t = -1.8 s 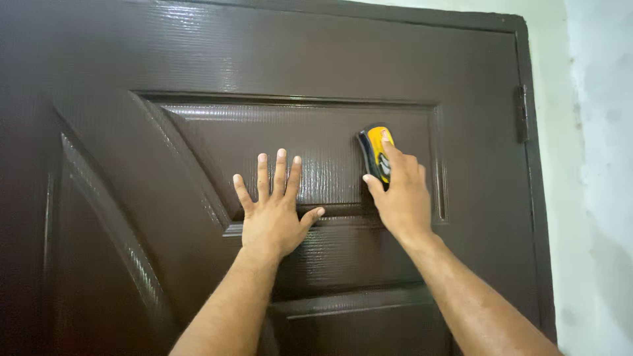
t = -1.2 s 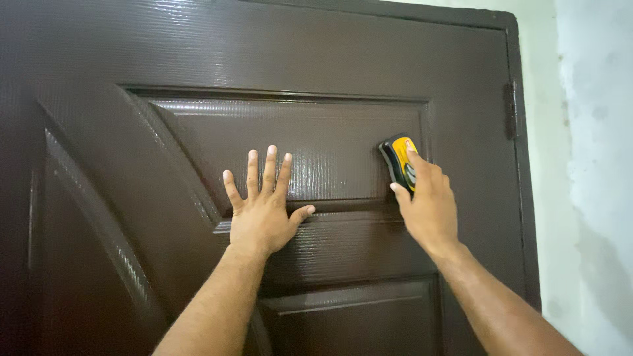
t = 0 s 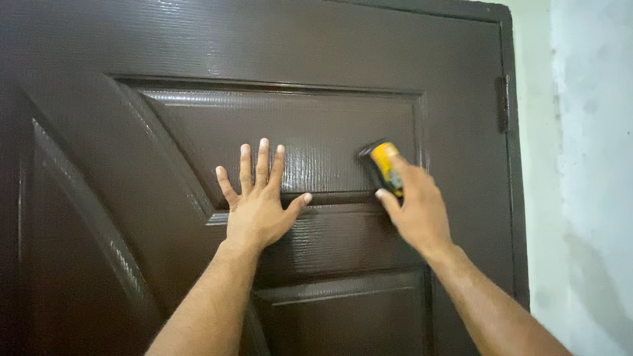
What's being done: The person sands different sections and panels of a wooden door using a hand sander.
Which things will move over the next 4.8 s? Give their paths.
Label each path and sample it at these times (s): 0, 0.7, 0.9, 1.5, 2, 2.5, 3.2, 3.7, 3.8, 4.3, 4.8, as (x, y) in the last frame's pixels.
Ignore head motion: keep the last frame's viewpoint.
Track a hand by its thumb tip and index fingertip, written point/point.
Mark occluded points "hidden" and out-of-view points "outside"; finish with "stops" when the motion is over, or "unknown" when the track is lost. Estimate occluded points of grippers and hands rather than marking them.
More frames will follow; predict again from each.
yellow and black hand sander: (386, 170) (337, 182) (367, 160) (321, 180) (303, 155) (336, 141) (325, 147) (272, 184) (279, 178) (247, 164) (271, 139)
left hand: (308, 200)/(280, 148) (302, 210)/(277, 153) (302, 211)/(276, 154) (302, 217)/(267, 155) (298, 215)/(245, 163) (290, 220)/(244, 164) (286, 220)/(219, 172) (237, 214)/(211, 179) (236, 214)/(208, 181) (230, 214)/(202, 180) (231, 216)/(208, 181)
right hand: (376, 198)/(386, 158) (339, 214)/(340, 173) (358, 187)/(372, 148) (325, 209)/(322, 170) (305, 185)/(315, 145) (330, 171)/(340, 132) (320, 179)/(327, 143) (283, 213)/(270, 178) (286, 210)/(275, 177) (257, 192)/(254, 155) (273, 174)/(271, 135)

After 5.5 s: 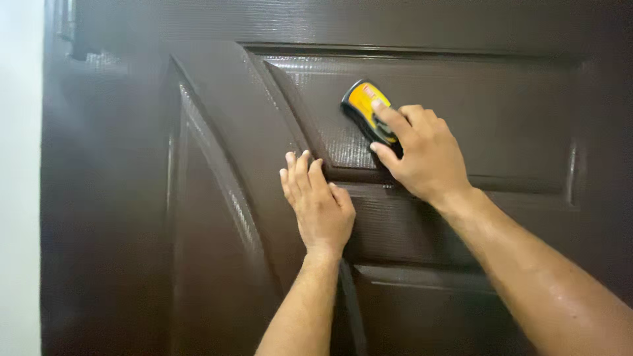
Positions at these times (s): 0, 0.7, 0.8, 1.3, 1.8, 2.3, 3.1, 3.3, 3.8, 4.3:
yellow and black hand sander: (374, 116) (303, 146) (295, 139) (252, 124) (228, 108) (202, 131) (191, 105) (198, 77) (150, 87) (172, 142)
left hand: (332, 185)/(317, 159) (288, 180)/(271, 151) (274, 173)/(257, 143) (230, 173)/(215, 133) (189, 160)/(186, 131) (186, 162)/(180, 138) (166, 153)/(146, 125) (163, 153)/(148, 126) (160, 153)/(149, 127) (161, 159)/(149, 127)
right hand: (372, 155)/(374, 114) (300, 183)/(305, 141) (291, 177)/(298, 135) (255, 156)/(258, 113) (236, 141)/(227, 101) (210, 159)/(196, 121) (199, 137)/(190, 102) (200, 108)/(200, 68) (161, 120)/(149, 80) (179, 176)/(172, 137)

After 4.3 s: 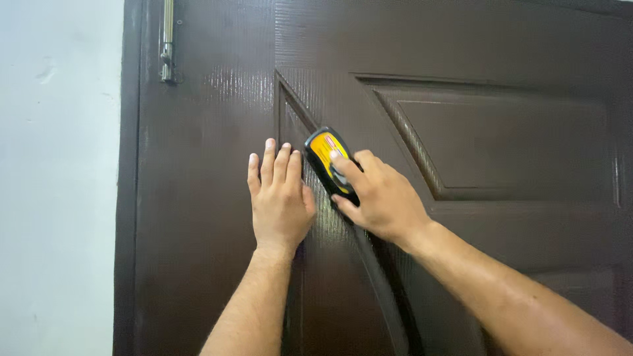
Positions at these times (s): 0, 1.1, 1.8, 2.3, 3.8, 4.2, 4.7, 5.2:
yellow and black hand sander: (333, 165) (291, 144) (259, 178) (221, 147) (178, 160) (199, 187) (202, 230) (148, 229)
left hand: (302, 185)/(293, 151) (272, 181)/(256, 146) (277, 187)/(240, 154) (238, 162)/(209, 126) (198, 175)/(164, 139) (208, 213)/(193, 173) (211, 252)/(200, 213) (170, 245)/(136, 212)
right hand: (336, 201)/(337, 160) (278, 182)/(296, 134) (295, 183)/(277, 126) (281, 188)/(271, 146) (275, 185)/(271, 148) (258, 211)/(247, 169) stops

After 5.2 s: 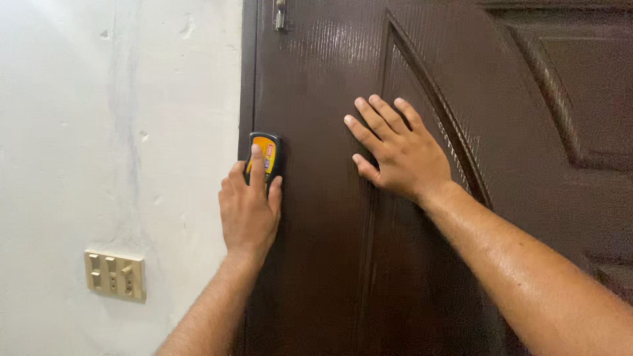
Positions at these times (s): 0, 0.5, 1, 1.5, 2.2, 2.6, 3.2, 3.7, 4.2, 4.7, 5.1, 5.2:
yellow and black hand sander: (262, 165) (283, 166) (325, 197) (346, 202) (345, 200) (341, 175) (383, 182) (394, 208) (404, 149) (423, 193) (436, 184) (438, 179)
left hand: (278, 181)/(254, 149) (297, 179)/(271, 143) (329, 219)/(325, 184) (353, 223)/(346, 186) (354, 221)/(341, 182) (355, 195)/(332, 155) (393, 206)/(379, 158) (413, 234)/(388, 183) (418, 179)/(398, 125) (425, 242)/(413, 165) (394, 223)/(410, 173) (392, 217)/(403, 166)
right hand: (354, 159)/(349, 117) (358, 161)/(351, 118) (359, 160)/(353, 118) (372, 148)/(360, 120) (379, 143)/(368, 110) (400, 156)/(377, 120) (430, 192)/(418, 153) (440, 198)/(436, 148) (441, 197)/(443, 147) (413, 205)/(440, 145) (420, 211)/(428, 150) (423, 202)/(427, 145)

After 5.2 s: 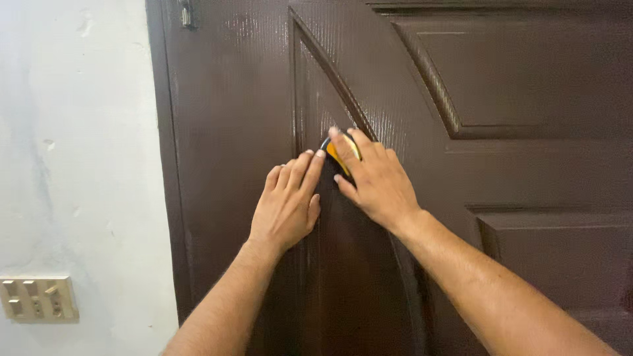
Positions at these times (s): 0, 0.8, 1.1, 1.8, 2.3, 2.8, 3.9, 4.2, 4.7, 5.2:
yellow and black hand sander: (345, 160) (343, 157) (342, 158) (348, 169) (348, 149) (348, 195) (354, 226) (356, 203) (354, 243) (368, 208)
left hand: (314, 197)/(316, 152) (311, 198)/(307, 166) (306, 201)/(306, 169) (307, 212)/(305, 173) stops
right hand: (337, 182)/(332, 132) (341, 186)/(323, 152) (338, 184)/(335, 141) (354, 194)/(338, 159) (353, 180)/(333, 146) (359, 221)/(333, 195) (366, 248)/(342, 222) (366, 232)/(341, 206) (367, 260)/(342, 242) (370, 234)/(361, 200)

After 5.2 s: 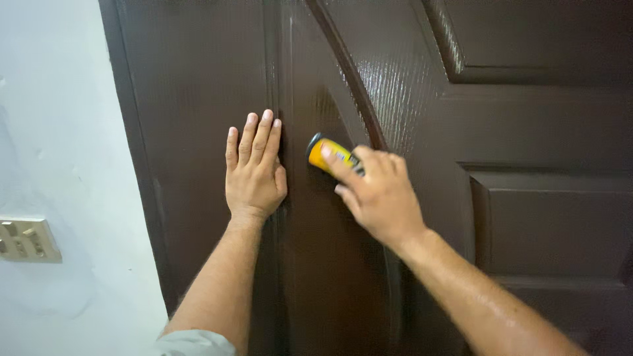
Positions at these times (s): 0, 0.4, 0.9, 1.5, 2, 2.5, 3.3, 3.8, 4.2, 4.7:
yellow and black hand sander: (337, 161) (339, 187) (333, 212) (349, 200) (377, 163) (363, 184) (358, 140) (359, 190) (408, 175) (449, 170)
right hand: (340, 190)/(328, 151) (344, 217)/(320, 189) (341, 236)/(317, 211) (352, 224)/(341, 190) (372, 192)/(373, 153) (364, 216)/(348, 180) (348, 180)/(351, 132) (361, 224)/(349, 188) (402, 205)/(415, 160) (437, 199)/(458, 159)

